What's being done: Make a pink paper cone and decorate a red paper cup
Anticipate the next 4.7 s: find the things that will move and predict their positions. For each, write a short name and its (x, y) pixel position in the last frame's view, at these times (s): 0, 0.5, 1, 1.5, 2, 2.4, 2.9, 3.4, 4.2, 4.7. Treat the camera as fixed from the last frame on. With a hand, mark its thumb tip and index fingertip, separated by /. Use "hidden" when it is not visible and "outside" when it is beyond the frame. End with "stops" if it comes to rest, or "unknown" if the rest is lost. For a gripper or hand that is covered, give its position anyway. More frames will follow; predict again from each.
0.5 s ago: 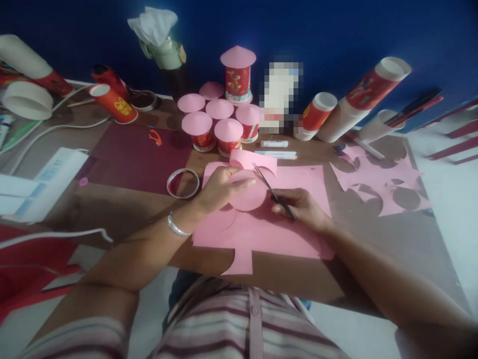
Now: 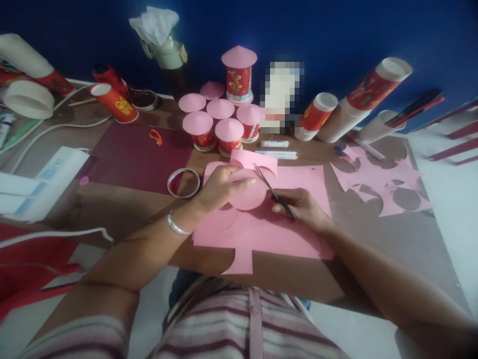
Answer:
pink paper circle: (247, 189) (247, 190) (245, 194) (245, 198) (245, 198) (247, 184) (247, 180) (243, 185) (241, 194) (241, 194)
black-handled scissors: (273, 191) (272, 192) (274, 193) (271, 196) (271, 196) (280, 183) (276, 186) (275, 191) (274, 195) (274, 195)
left hand: (258, 181)/(250, 187) (259, 181)/(252, 186) (259, 186)/(248, 190) (260, 192)/(254, 192) (260, 193)/(253, 194) (253, 171)/(246, 180) (251, 168)/(246, 178) (254, 175)/(251, 176) (255, 188)/(249, 187) (256, 188)/(250, 190)
right hand: (270, 208)/(264, 202) (268, 207)/(266, 204) (272, 208)/(261, 196) (269, 213)/(263, 208) (268, 212)/(265, 208) (275, 194)/(266, 186) (271, 200)/(264, 191) (271, 207)/(263, 189) (271, 213)/(261, 193) (271, 212)/(261, 194)

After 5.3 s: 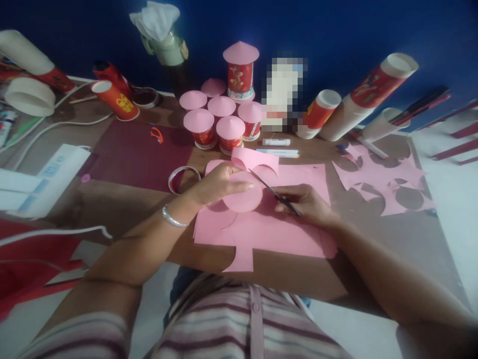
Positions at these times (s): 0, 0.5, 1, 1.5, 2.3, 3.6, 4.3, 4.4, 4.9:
pink paper circle: (243, 192) (242, 190) (241, 175) (237, 168) (234, 165) (231, 161) (229, 160) (230, 160) (242, 164)
black-handled scissors: (275, 193) (276, 191) (288, 177) (288, 191) (293, 183) stops
pink sheet with circular cutouts: (243, 222) (244, 221) (246, 214) (246, 214) (248, 207) (384, 169) (385, 165) (385, 165) (386, 160)
left hand: (258, 186)/(249, 185) (257, 185)/(252, 184) (249, 165)/(246, 168) (243, 157)/(244, 154) (237, 151)/(236, 150) (234, 150)/(232, 153) (233, 150)/(230, 152) (233, 150)/(231, 151) (243, 154)/(242, 154)
right hand: (272, 210)/(262, 193) (273, 206)/(265, 189) (302, 188)/(296, 183) (306, 185)/(299, 189) (278, 163)/(267, 155) (439, 157)/(437, 149) unknown

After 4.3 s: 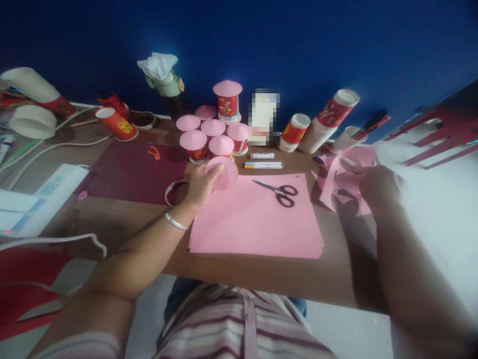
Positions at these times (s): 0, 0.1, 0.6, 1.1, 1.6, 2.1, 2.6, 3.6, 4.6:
pink paper circle: (222, 174) (222, 173) (233, 176) (252, 175) (257, 170) (249, 173) (260, 181) (252, 172) (248, 175)
pink sheet with circular cutouts: (351, 173) (351, 172) (348, 169) (343, 178) stops
left hand: (224, 164)/(222, 167) (224, 164)/(223, 165) (234, 167)/(233, 168) (236, 151)/(237, 169) (264, 168)/(259, 169) (254, 171)/(253, 169) (253, 181)/(265, 182) (255, 170)/(246, 174) (251, 173)/(245, 175)

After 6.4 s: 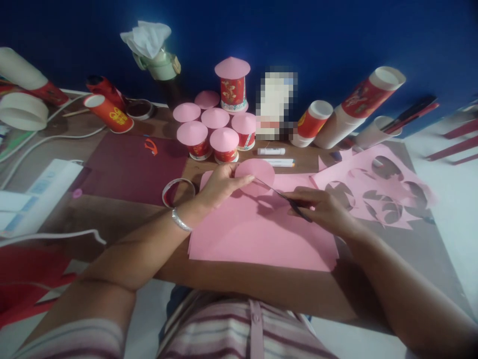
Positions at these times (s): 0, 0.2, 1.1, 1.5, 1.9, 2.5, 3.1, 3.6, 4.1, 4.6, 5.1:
pink paper circle: (255, 177) (255, 177) (255, 178) (255, 177) (256, 177) (255, 176) (249, 168) (258, 181) (247, 176) (242, 178) (255, 206)
black-handled scissors: (286, 198) (285, 198) (284, 197) (284, 198) (284, 198) (284, 198) (287, 195) (294, 195) (305, 199) stops
left hand: (257, 176)/(256, 173) (255, 177)/(254, 176) (255, 178)/(253, 176) (256, 177)/(252, 180) (257, 177)/(253, 179) (258, 177)/(250, 180) (252, 167)/(248, 167) (261, 183)/(253, 181) (245, 172)/(239, 170) (241, 176)/(236, 174) (255, 201)/(250, 191)
right hand: (286, 208)/(276, 192) (286, 209)/(277, 193) (286, 209)/(276, 193) (286, 209)/(277, 194) (285, 208)/(276, 193) (286, 207)/(276, 193) (294, 200)/(287, 192) (313, 196)/(297, 190) (265, 220)/(259, 195) (266, 227)/(270, 199) (294, 201)/(290, 198)

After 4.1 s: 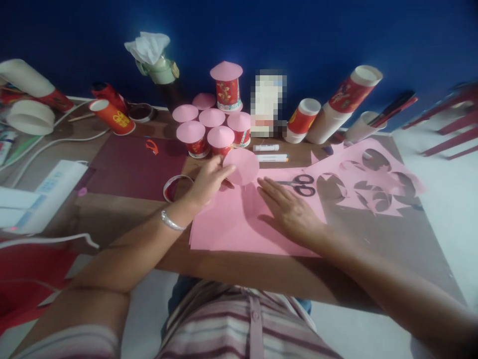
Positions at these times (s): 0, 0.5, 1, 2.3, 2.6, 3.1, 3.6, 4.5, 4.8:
pink paper circle: (241, 168) (238, 171) (250, 196) stops
white glue tube: (266, 148) (266, 148) (266, 148) (267, 159) (272, 155) (262, 159) (265, 161) (260, 156) (255, 161)
left hand: (240, 165)/(235, 165) (236, 170)/(232, 169) (251, 193)/(246, 184) (260, 169)/(261, 162) (266, 164)/(266, 160) (254, 168)/(255, 158) (264, 169)/(263, 161) (259, 163)/(252, 169) (259, 165)/(257, 160)
right hand: (261, 211)/(254, 187) (262, 219)/(266, 192) (287, 192)/(284, 190) (264, 158)/(265, 161) (273, 152)/(271, 155) (273, 152)/(268, 155) (278, 155)/(277, 154) (269, 160)/(266, 173) (263, 167)/(265, 171)

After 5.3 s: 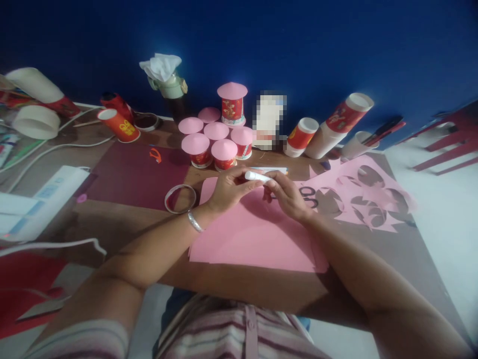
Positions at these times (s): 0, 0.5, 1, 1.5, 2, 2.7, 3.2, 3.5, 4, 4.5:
white glue tube: (258, 177) (260, 182) (259, 182) (259, 180) (291, 168) (261, 204) (258, 206) (257, 203) (263, 197) (258, 207)
left hand: (263, 181)/(259, 180) (266, 188)/(264, 180) (266, 188)/(264, 180) (265, 187)/(264, 178) (256, 186)/(255, 177) (247, 222)/(242, 223) (247, 223)/(244, 223) stops
right hand: (268, 180)/(264, 185) (273, 173)/(271, 199) (275, 174)/(272, 198) (273, 174)/(268, 193) (295, 163)/(295, 160) (255, 207)/(257, 204) (253, 210)/(256, 208) (252, 207)/(255, 207) (259, 200)/(261, 200) (252, 210)/(255, 210)

